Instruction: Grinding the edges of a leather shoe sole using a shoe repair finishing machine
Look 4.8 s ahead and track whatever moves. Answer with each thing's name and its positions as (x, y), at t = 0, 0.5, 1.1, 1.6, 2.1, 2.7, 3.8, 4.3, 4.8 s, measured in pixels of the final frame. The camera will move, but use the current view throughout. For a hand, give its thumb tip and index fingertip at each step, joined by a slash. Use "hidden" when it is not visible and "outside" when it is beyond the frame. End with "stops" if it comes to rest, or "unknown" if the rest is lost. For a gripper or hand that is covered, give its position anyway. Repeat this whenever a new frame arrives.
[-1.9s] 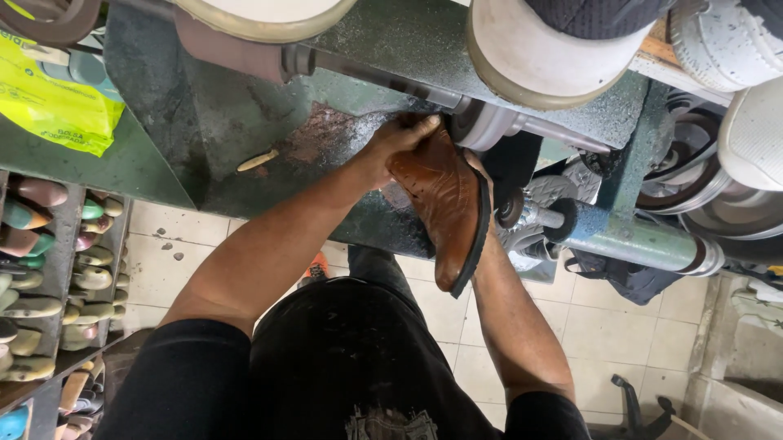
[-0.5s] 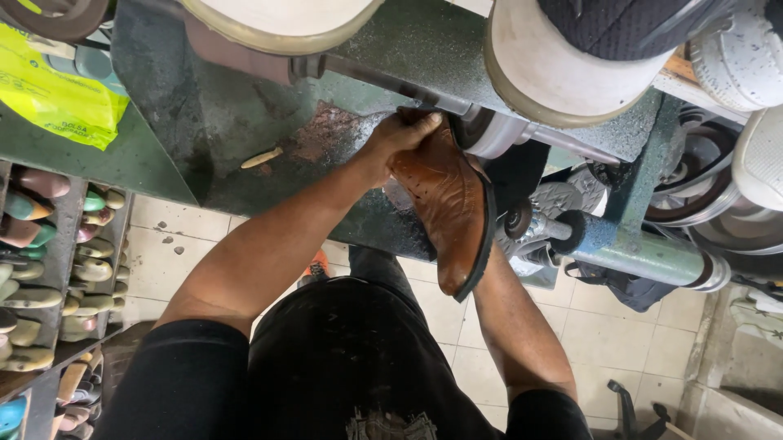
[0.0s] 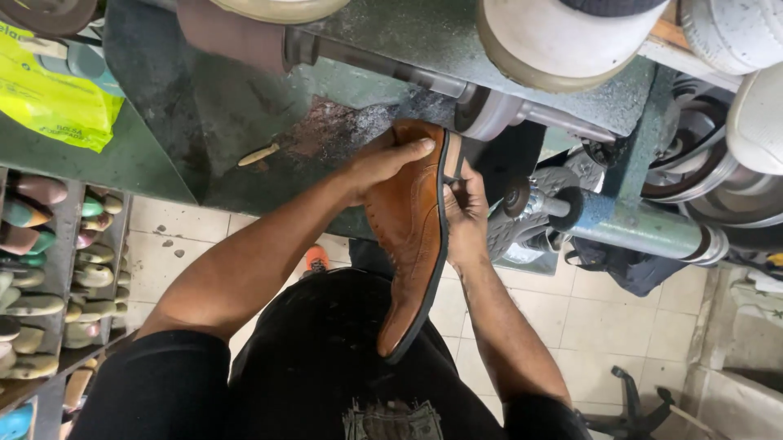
brown leather dress shoe: (414, 230) (441, 211) (441, 193) (443, 207) (445, 188) (433, 210) (433, 185) (410, 241) (425, 211)
left hand: (448, 141)/(437, 137) (452, 125)/(447, 128) (443, 108)/(438, 113) (448, 117)/(443, 119) (446, 105)/(434, 110) (439, 119)/(432, 123) (444, 103)/(436, 111) (433, 167)/(421, 148) (446, 132)/(422, 128)
right hand: (437, 178)/(451, 152) (460, 167)/(460, 168) (462, 142)/(434, 135) (470, 148)/(438, 145) (465, 134)/(427, 134) (464, 155)/(439, 152) (443, 149)/(441, 144) (441, 205)/(465, 169) (445, 158)/(445, 152)

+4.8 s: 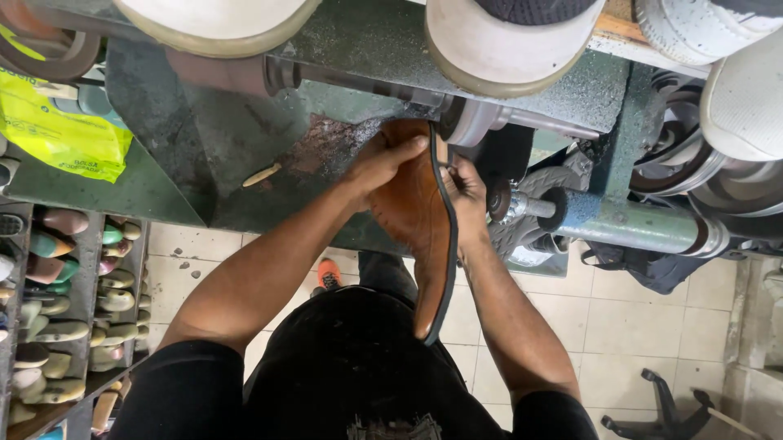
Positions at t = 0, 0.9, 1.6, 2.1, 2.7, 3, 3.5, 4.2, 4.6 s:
brown leather dress shoe: (421, 220) (425, 204) (405, 236) (409, 219) (407, 222) (408, 194) (418, 174) (417, 159) (417, 165)
left hand: (433, 142)/(413, 140) (434, 124)/(413, 133) (429, 188)/(420, 158) (432, 152)/(419, 140) (435, 161)/(422, 145) (413, 205)/(411, 162) (412, 188)/(423, 175) (408, 162)/(423, 143) (411, 182)/(425, 157)
right hand: (437, 166)/(437, 161) (437, 152)/(430, 158) (430, 209)/(452, 170) (441, 170)/(444, 152) (438, 180)/(447, 156) (433, 216)/(450, 178) (431, 218)/(448, 180) (432, 194)/(449, 167) (434, 212)/(453, 183)

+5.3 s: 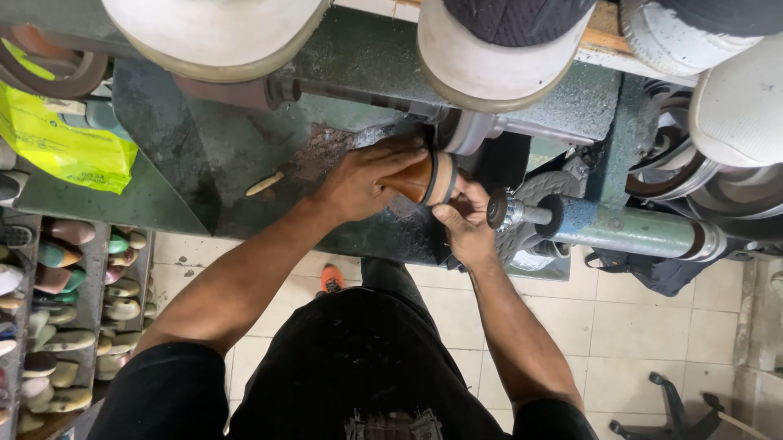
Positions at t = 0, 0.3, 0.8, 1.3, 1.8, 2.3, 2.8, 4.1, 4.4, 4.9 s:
brown leather dress shoe: (421, 175) (416, 167) (419, 176) (419, 179) (412, 187) (410, 204) (410, 213) (422, 210) (401, 223) (391, 271)
left hand: (408, 182)/(423, 152) (411, 183)/(421, 141) (414, 198)/(420, 146) (412, 194)/(418, 148) (413, 187)/(414, 149) (421, 194)/(414, 170) (416, 175)/(410, 162) (420, 136)/(410, 137) (415, 148)/(402, 150) (389, 229)/(369, 207)
right hand: (431, 205)/(449, 176) (433, 186)/(441, 164) (434, 205)/(448, 171) (436, 207)/(452, 172) (434, 194)/(442, 163) (440, 196)/(450, 167) (433, 182)/(436, 165) (446, 168)/(438, 157) (435, 247)/(429, 196) (421, 357)/(437, 287)

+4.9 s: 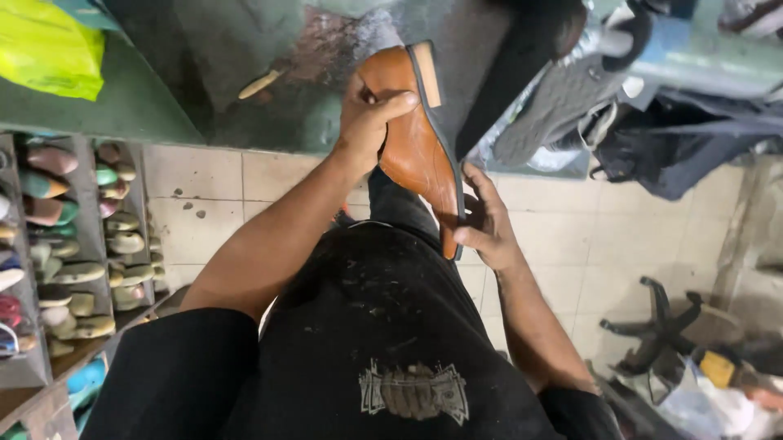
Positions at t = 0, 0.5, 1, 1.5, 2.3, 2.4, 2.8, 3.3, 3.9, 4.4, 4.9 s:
brown leather dress shoe: (418, 147) (550, 230) (760, 215) (781, 145) outside (776, 173) (726, 110) (739, 119) (737, 121) (724, 167) (742, 167)
left hand: (415, 98)/(389, 76) (572, 174)/(540, 143) (773, 153)/(744, 133) (729, 86)/(708, 81) (769, 125)/(753, 119) (742, 108)/(716, 104) (687, 56)/(649, 57) (670, 78)/(648, 93) (703, 168)/(728, 93) (751, 163)/(715, 116) outside/(725, 113)
right hand: (458, 230)/(468, 163) (531, 324)/(596, 296) (751, 294)/outside outside outside outside outside outside (756, 119)/(781, 119) (753, 157)/(773, 125) (764, 234)/outside

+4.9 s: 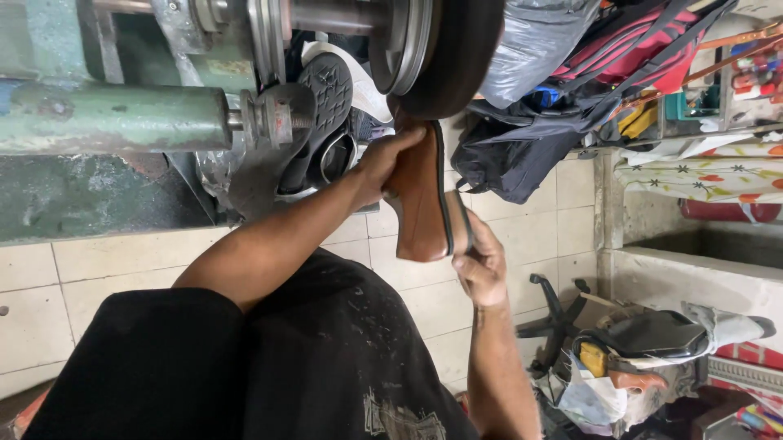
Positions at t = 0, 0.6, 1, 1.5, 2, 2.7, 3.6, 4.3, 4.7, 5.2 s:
brown leather dress shoe: (425, 193) (422, 155) (426, 233) (427, 184) (414, 141) (421, 142) (431, 171) (484, 261) (547, 320) (515, 376)
left hand: (429, 130)/(422, 137) (399, 105)/(404, 130) (439, 193)/(414, 169) (425, 119)/(425, 135) (402, 205)/(380, 126) (424, 151)/(410, 116) (380, 97)/(380, 112) (521, 222)/(492, 198) (546, 379)/(569, 283) (483, 415)/(577, 421)
right hand: (451, 261)/(460, 209) (464, 171)/(463, 134) (441, 340)/(463, 274) (465, 244)/(485, 195) (454, 153)/(467, 120) (461, 135)/(461, 121) (425, 127)/(409, 129) (506, 282)/(501, 234) (486, 314)/(539, 319) (500, 359)/(507, 347)

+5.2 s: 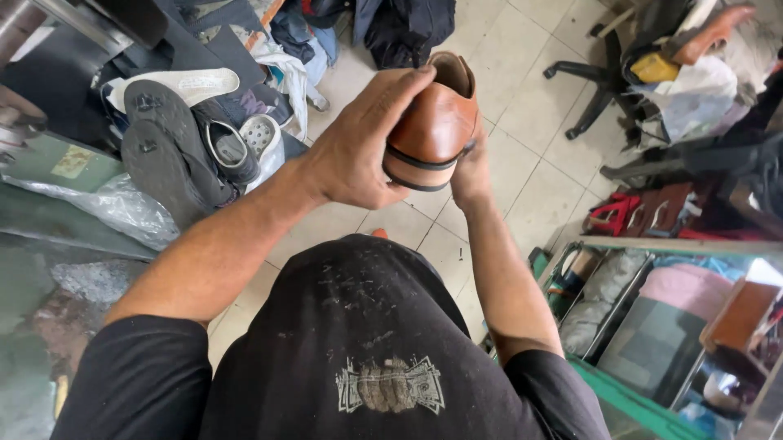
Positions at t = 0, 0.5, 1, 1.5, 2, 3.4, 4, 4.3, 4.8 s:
brown leather dress shoe: (432, 122) (387, 194) (422, 270) (483, 334) (450, 349) (392, 371) (381, 346) (374, 334) (358, 334)
left hand: (413, 171)/(425, 76) (300, 222)/(283, 135) (338, 288)/(356, 228) (431, 380)/(449, 308) (402, 407)/(397, 337) (328, 439)/(299, 377) (317, 414)/(302, 356) (314, 399)/(295, 349) (307, 392)/(293, 345)
right hand: (444, 131)/(443, 118) (485, 230)/(511, 188) (500, 312)/(531, 279) (546, 368)/(557, 341) (528, 367)/(532, 337) (488, 366)/(494, 328) (469, 322)/(471, 299) (458, 300)/(460, 287) (431, 315)/(426, 318)

